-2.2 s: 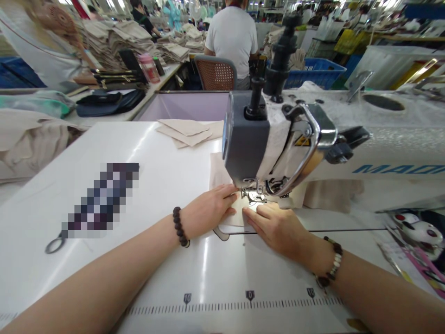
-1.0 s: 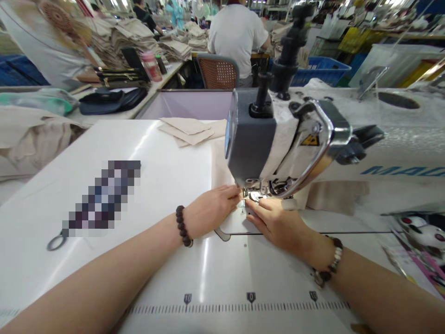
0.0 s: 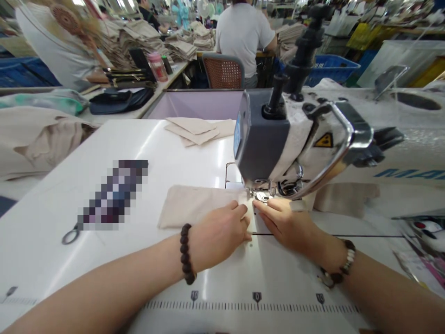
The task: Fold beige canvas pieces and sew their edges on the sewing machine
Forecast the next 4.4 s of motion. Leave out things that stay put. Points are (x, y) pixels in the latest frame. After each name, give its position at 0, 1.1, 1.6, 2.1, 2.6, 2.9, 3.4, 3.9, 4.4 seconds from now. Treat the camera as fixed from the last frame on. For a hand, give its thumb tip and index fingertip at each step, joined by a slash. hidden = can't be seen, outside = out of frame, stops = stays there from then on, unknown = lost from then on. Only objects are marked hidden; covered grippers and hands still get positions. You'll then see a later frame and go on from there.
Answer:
folded beige canvas piece: (203, 207) (207, 191) (206, 186) (202, 153) stops
folded beige canvas piece: hidden hidden hidden hidden (336, 192) (332, 191) (347, 221) (263, 290) (248, 249)
left hand: (254, 239)/(243, 232) (246, 213)/(249, 212) (245, 205)/(250, 201) (223, 185)/(232, 172) (226, 189)/(233, 179) (227, 189)/(232, 179) (234, 199)/(239, 192) (234, 290)/(244, 285) (199, 260)/(213, 255)
right hand: (262, 212)/(254, 206) (258, 214)/(254, 207) (259, 213)/(253, 208) (267, 213)/(262, 205) (312, 193)/(314, 204) (310, 191)/(312, 199) (361, 264)/(376, 275) unknown

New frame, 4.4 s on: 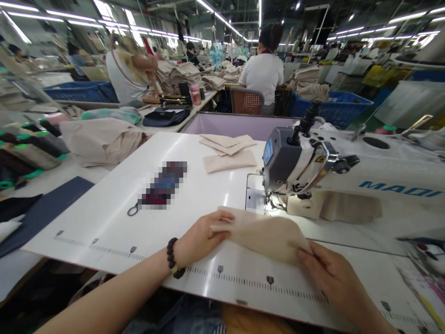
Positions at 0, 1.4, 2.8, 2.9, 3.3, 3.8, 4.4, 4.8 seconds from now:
folded beige canvas piece: (266, 236) (256, 237) (253, 236) (253, 236) (253, 237) (259, 241) (246, 237) (244, 237)
left hand: (230, 236)/(239, 236) (218, 233)/(225, 226) (223, 230)/(224, 225) (223, 230)/(224, 224) (223, 232)/(224, 225) (256, 246)/(254, 228) (235, 244)/(227, 208) (228, 238)/(223, 205)
right hand: (301, 255)/(295, 261) (287, 248)/(280, 238) (289, 248)/(281, 240) (289, 248)/(281, 239) (286, 246)/(286, 236) (278, 246)/(262, 238) (264, 258)/(253, 233) (263, 256)/(254, 231)

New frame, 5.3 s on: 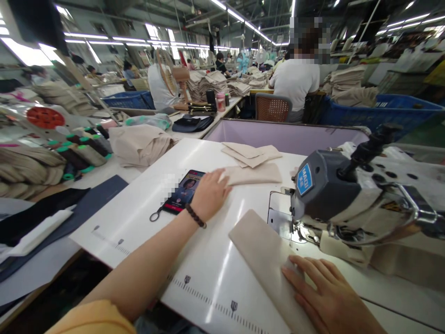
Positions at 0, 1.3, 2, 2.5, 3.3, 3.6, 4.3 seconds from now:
folded beige canvas piece: (273, 264) (271, 259) (271, 260) (272, 259) (279, 244) (279, 248) (280, 248)
left hand: (230, 191)/(230, 182) (209, 188)/(202, 173) (209, 188)/(204, 174) (208, 187)/(199, 170) (184, 171)/(182, 161) (179, 180)/(178, 172) (183, 189)/(180, 176)
right hand: (298, 289)/(285, 270) (298, 287)/(285, 268) (300, 290)/(295, 280) (304, 289)/(294, 276) (297, 282)/(291, 257) (301, 283)/(291, 262) (303, 286)/(293, 267)

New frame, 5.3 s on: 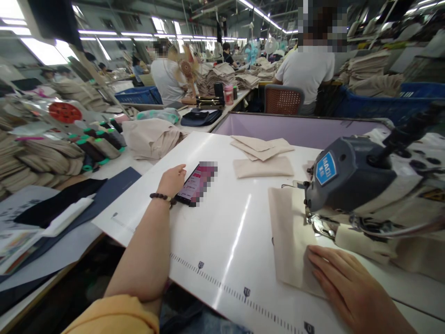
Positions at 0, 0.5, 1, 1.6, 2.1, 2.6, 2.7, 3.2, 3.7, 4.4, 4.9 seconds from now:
folded beige canvas piece: (292, 239) (292, 238) (292, 239) (290, 217) (291, 233) (292, 235) (292, 236) (293, 239) (290, 239) (292, 232) (293, 211)
left hand: (184, 171)/(186, 166) (207, 191)/(197, 166) (206, 195)/(199, 168) (305, 257)/(302, 251) (284, 235)/(283, 227) (211, 181)/(203, 162) (210, 181)/(199, 162) (206, 183)/(196, 163) (205, 184)/(194, 163) (263, 220)/(268, 203) (306, 258)/(300, 233)
right hand: (319, 276)/(307, 257) (319, 276)/(307, 257) (317, 275)/(305, 257) (317, 275)/(303, 255) (324, 276)/(304, 258) (320, 276)/(304, 258) (321, 276)/(303, 258) (320, 280)/(304, 260) (317, 279)/(303, 260) (321, 271)/(303, 257) (333, 270)/(314, 256)

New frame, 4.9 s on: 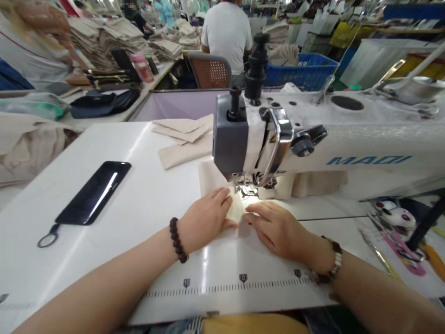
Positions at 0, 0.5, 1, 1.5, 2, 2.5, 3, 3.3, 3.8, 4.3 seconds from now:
folded beige canvas piece: (221, 188) (220, 186) (220, 180) (222, 187) (217, 172) (215, 167) (212, 166) (193, 214) (193, 208) (195, 190)
left hand: (238, 225)/(232, 205) (236, 217)/(235, 195) (235, 213)/(235, 194) (236, 222)/(236, 224) (234, 207)/(235, 209) (233, 202)/(237, 195) (234, 205)/(236, 195) (235, 234)/(235, 233) (233, 228)/(234, 233) (230, 209)/(238, 207)
right hand: (253, 227)/(242, 221) (244, 224)/(240, 216) (244, 223)/(238, 214) (245, 228)/(242, 223) (244, 211)/(240, 202) (245, 210)/(240, 201) (245, 210)/(242, 202) (248, 222)/(244, 218) (246, 231)/(244, 227) (245, 211)/(242, 204)

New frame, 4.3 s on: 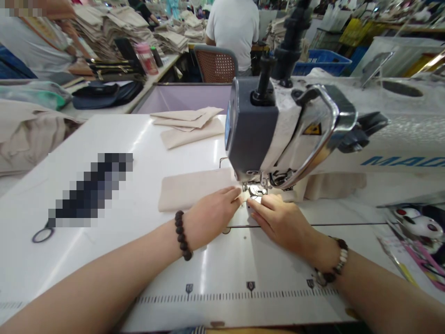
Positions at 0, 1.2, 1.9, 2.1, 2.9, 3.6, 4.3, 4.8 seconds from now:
folded beige canvas piece: (199, 187) (191, 179) (224, 182) (225, 180) (225, 176) (221, 164) (201, 175) (197, 207)
left hand: (237, 208)/(244, 207) (177, 157)/(193, 139) (243, 221)/(238, 211) (239, 217)/(239, 207) (236, 211)/(238, 202) (239, 199)/(241, 195) (242, 210)/(234, 202) (243, 232)/(240, 237)
right hand: (253, 212)/(249, 204) (254, 214)/(250, 206) (255, 223)/(250, 219) (253, 223)/(247, 216) (251, 220)/(246, 211) (251, 210)/(246, 197) (253, 210)/(247, 198) (253, 229)/(252, 228)

